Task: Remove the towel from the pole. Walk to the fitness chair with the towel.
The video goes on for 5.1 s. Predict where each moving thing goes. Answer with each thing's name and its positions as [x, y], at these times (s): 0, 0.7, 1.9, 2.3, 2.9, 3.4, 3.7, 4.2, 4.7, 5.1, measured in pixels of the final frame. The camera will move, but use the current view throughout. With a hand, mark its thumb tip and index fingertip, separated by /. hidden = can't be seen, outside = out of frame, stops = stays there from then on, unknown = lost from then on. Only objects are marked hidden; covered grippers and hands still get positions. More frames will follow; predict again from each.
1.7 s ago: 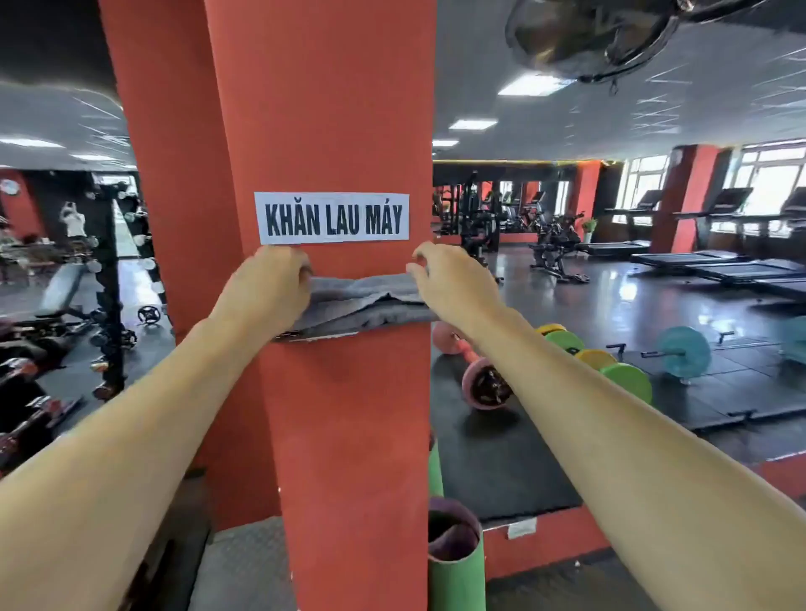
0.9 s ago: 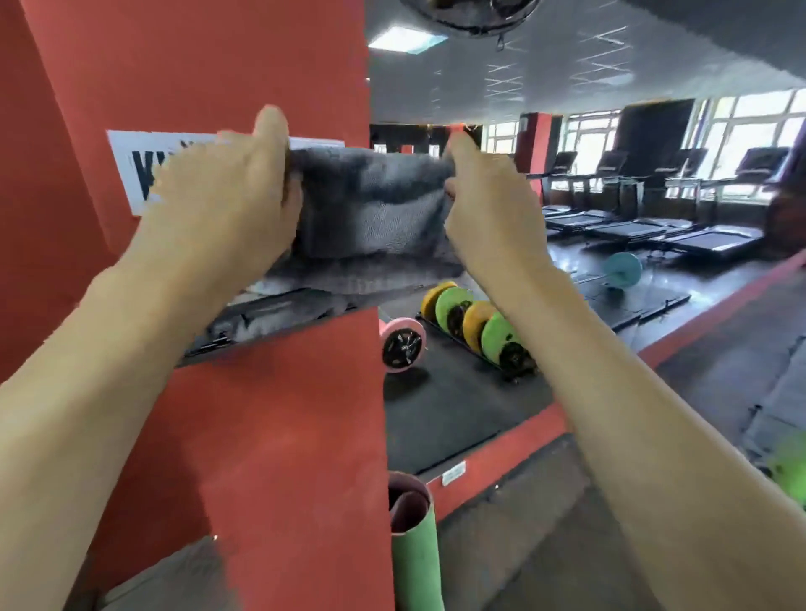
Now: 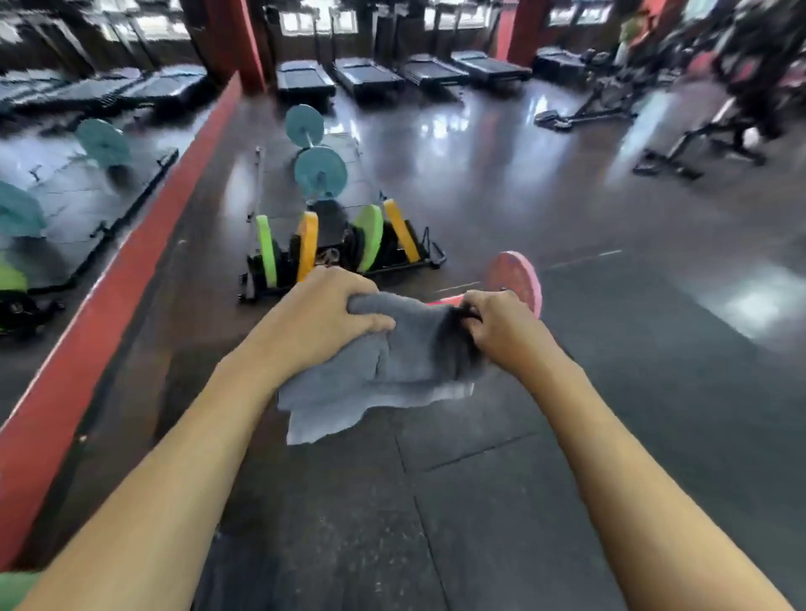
gray towel: [384, 363] outside outside outside hidden hidden hidden hidden hidden hidden
left hand: [392, 321]/[373, 330] outside outside outside unknown
right hand: [467, 321]/[460, 316] outside outside unknown

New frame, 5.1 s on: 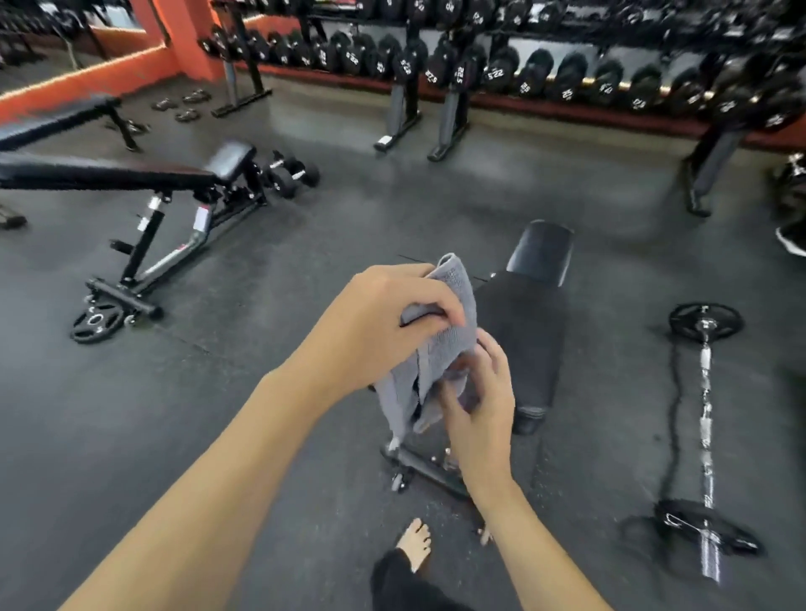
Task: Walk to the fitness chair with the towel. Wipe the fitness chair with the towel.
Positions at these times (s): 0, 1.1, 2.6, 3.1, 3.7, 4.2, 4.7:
gray towel: [428, 353] [498, 230] [494, 357] [496, 334] [504, 325] [486, 363] [495, 322]
left hand: [441, 322]/[453, 328] [471, 238]/[481, 257] [499, 319]/[514, 324] [508, 303]/[525, 312] [509, 304]/[526, 312] [517, 319]/[543, 325] [526, 313]/[544, 321]
right hand: [441, 378]/[444, 362] [528, 209]/[558, 217] [509, 345]/[529, 366] [503, 324]/[523, 337] [508, 315]/[527, 326] [506, 361]/[522, 381] [504, 314]/[522, 325]

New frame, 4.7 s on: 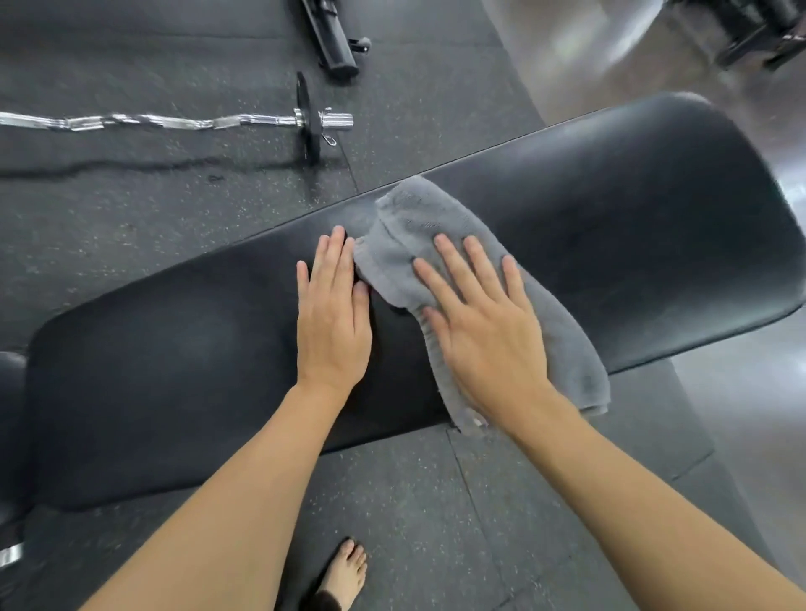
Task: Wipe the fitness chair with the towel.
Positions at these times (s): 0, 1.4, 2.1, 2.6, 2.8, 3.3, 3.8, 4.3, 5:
gray towel: [476, 302] [297, 293] [108, 403] [308, 298] [284, 377] [220, 348] [32, 415] outside outside
left hand: [353, 281]/[347, 238] [131, 376]/[114, 335] [40, 414]/[50, 377] [199, 350]/[183, 300] [198, 352]/[185, 301] [109, 383]/[91, 344] outside outside outside
right hand: [430, 303]/[428, 255] [244, 262]/[257, 224] [72, 420]/[76, 376] [258, 277]/[270, 235] [252, 396]/[259, 346] [182, 349]/[187, 306] outside outside outside

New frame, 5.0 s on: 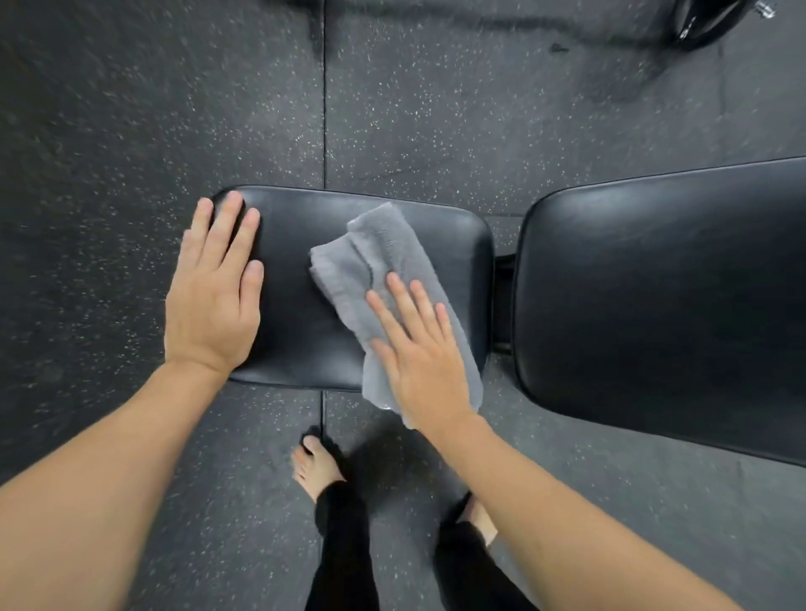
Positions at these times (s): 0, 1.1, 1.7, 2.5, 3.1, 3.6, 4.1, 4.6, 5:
gray towel: [397, 309] [401, 248] [303, 338] [416, 290] [674, 223] [580, 244] outside outside outside
left hand: [248, 260]/[244, 212] [177, 207]/[197, 179] [229, 239]/[256, 218] [292, 261]/[297, 231] [437, 255]/[440, 245] [500, 280]/[497, 255] outside/[771, 182] outside/[784, 178] outside/[803, 180]
right hand: [375, 339]/[372, 294] [377, 204]/[385, 196] [309, 380]/[293, 337] [389, 287]/[405, 250] [669, 201]/[663, 222] [524, 229]/[533, 215] outside outside outside

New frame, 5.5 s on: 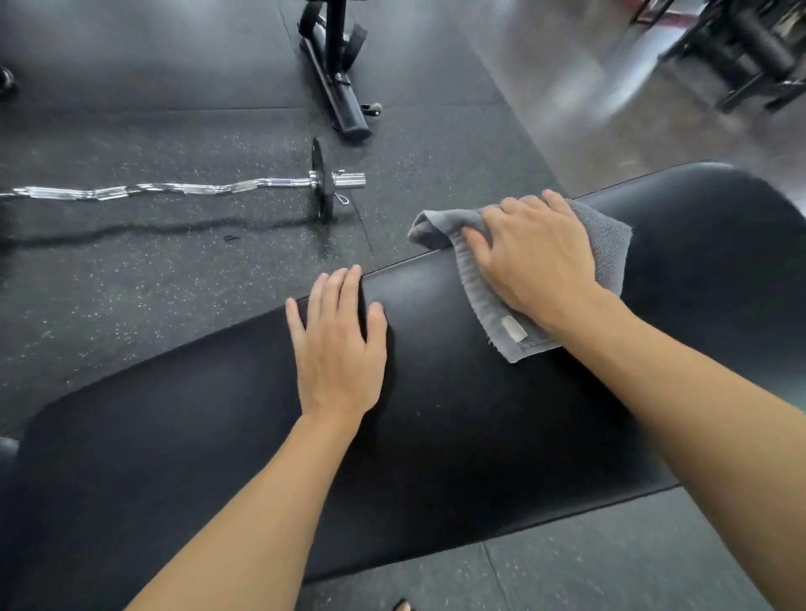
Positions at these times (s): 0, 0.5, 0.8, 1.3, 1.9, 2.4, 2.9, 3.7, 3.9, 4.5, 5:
gray towel: [531, 267] [576, 265] [711, 245] [702, 216] outside [702, 403] [549, 439] [348, 480] [338, 488] [75, 570] [133, 512]
left hand: [373, 303]/[356, 269] [452, 278]/[434, 240] [529, 249]/[504, 216] [520, 246]/[507, 217] [509, 269]/[491, 224] [507, 339]/[489, 277] [468, 381]/[470, 326] [234, 534]/[220, 457] [213, 550]/[193, 466] outside [45, 566]/[28, 507]
right hand: [475, 224]/[499, 233] [534, 227]/[535, 210] [665, 205]/[670, 167] [658, 158]/[662, 172] outside [638, 440]/[669, 406] [538, 490]/[550, 434] [349, 575]/[351, 465] [342, 570]/[318, 479] outside/[17, 575] [105, 539]/[108, 472]

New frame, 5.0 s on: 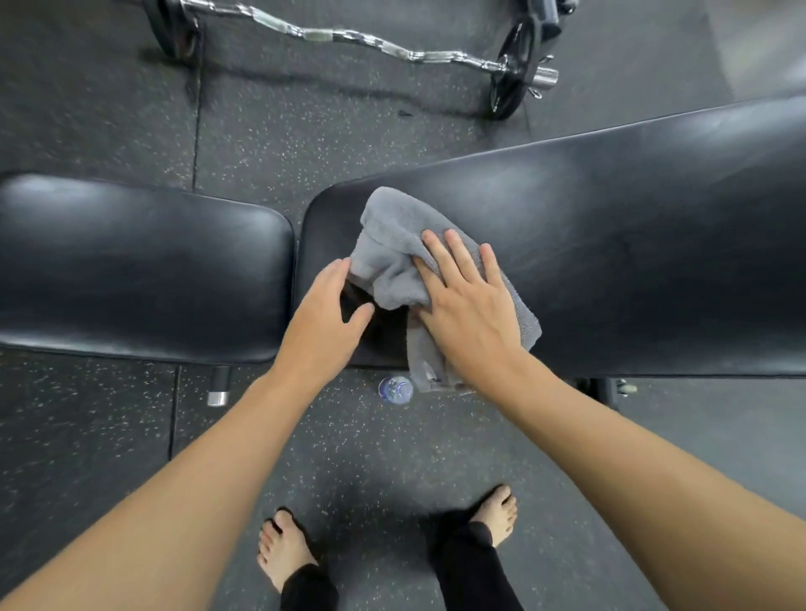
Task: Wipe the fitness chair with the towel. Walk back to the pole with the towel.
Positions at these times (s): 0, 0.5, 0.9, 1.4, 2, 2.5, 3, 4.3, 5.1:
gray towel: [438, 283] [804, 214] outside outside hidden hidden hidden hidden outside
left hand: [369, 303]/[350, 254] [635, 247]/[614, 197] outside outside unknown
right hand: [415, 297]/[419, 244] [768, 218]/[791, 169] outside outside unknown

